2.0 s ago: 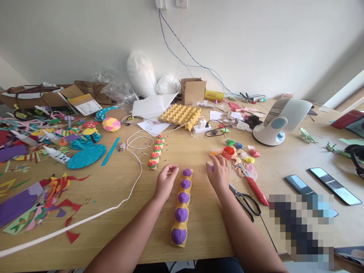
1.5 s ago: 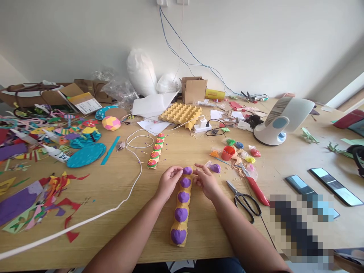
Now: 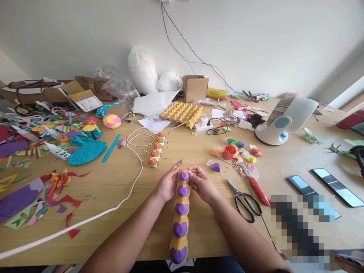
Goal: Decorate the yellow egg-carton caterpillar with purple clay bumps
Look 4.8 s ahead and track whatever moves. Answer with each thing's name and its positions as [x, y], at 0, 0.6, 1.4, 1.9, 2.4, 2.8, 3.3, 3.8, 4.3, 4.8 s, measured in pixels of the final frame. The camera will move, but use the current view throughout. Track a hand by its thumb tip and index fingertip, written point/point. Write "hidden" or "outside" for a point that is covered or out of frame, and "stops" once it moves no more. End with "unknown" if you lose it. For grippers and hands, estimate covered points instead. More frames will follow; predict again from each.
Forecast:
right hand: [189, 173]/[189, 170] [188, 173]/[189, 171] [188, 172]/[189, 170] [189, 173]/[189, 171] [189, 173]/[189, 170] [186, 175]/[186, 172] [186, 173]/[183, 173] [186, 175]/[180, 175] stops

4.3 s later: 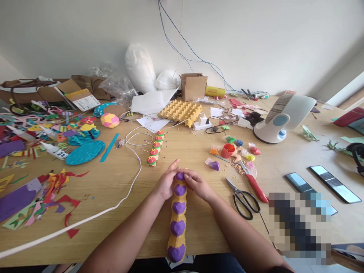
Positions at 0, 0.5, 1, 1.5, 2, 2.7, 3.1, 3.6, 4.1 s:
yellow egg-carton caterpillar with purple bumps: [179, 212] [179, 211] [179, 211] [180, 210] [192, 206] [191, 205] [186, 210] [182, 203] [183, 205]
right hand: [184, 175]/[178, 173] [183, 175]/[177, 172] [183, 177]/[177, 172] [186, 172]/[183, 166] [191, 169]/[190, 162] [190, 170]/[190, 161] [185, 174]/[184, 166] [191, 167]/[190, 162] [189, 171]/[190, 161]

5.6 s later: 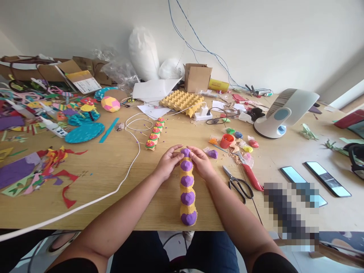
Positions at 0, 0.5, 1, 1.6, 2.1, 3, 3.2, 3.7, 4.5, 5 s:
yellow egg-carton caterpillar with purple bumps: [187, 185] [185, 186] [185, 187] [181, 184] [178, 184] [181, 186] [180, 185] [182, 185] [183, 184] [185, 179]

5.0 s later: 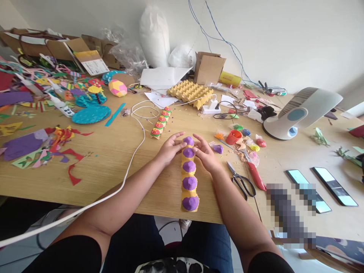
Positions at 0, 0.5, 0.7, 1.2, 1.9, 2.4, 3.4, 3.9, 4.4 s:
yellow egg-carton caterpillar with purple bumps: [189, 171] [193, 166] [192, 167] [189, 168] [190, 169] [189, 168] [189, 159] [189, 158] [185, 160]
left hand: [187, 144]/[184, 133] [189, 143]/[186, 135] [190, 146]/[186, 135] [187, 141]/[184, 138] [185, 140]/[188, 143] [185, 140]/[188, 142] [181, 149]/[185, 141] [181, 148]/[185, 138] [179, 144]/[183, 136]
right hand: [193, 148]/[193, 135] [193, 149]/[198, 133] [193, 149]/[198, 133] [191, 150]/[194, 135] [192, 151]/[193, 136] [191, 150]/[194, 136] [204, 144]/[200, 138] [199, 153]/[193, 145] [203, 151]/[198, 140]

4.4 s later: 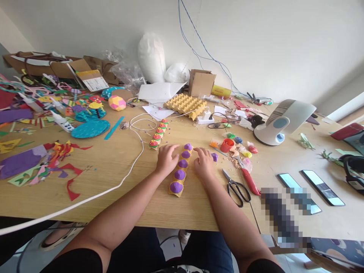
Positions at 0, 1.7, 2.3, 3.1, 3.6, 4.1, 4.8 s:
small bag of purple clay: [214, 157] [214, 157] [214, 157] [214, 157] [214, 157] [207, 159] [194, 164]
left hand: [176, 154]/[179, 146] [178, 155]/[181, 147] [178, 154]/[181, 147] [178, 154]/[181, 147] [179, 153]/[182, 146] [181, 152]/[183, 146] [190, 160]/[189, 161]
right hand: [200, 159]/[194, 149] [227, 129]/[226, 125] [227, 126]/[228, 126] unknown

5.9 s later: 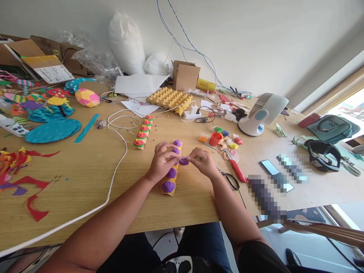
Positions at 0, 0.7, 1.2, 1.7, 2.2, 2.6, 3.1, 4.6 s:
small bag of purple clay: [184, 161] [182, 161] [186, 160] [228, 139] [229, 135] stops
small bag of light green clay: hidden hidden [200, 156] [224, 152] [196, 152] [186, 154] [186, 155] [180, 153]
left hand: [180, 156]/[179, 158] [181, 159]/[182, 158] [179, 156]/[180, 152] [174, 152]/[175, 147] [185, 163]/[182, 154] [177, 154]/[179, 154] [177, 154]/[178, 156] [180, 158]/[179, 159]
right hand: [187, 158]/[189, 161] [184, 160]/[185, 163] [191, 154]/[193, 156] [231, 142]/[236, 141] [193, 152]/[196, 140] [187, 153]/[188, 144] [190, 151]/[189, 149] [180, 160]/[179, 160]

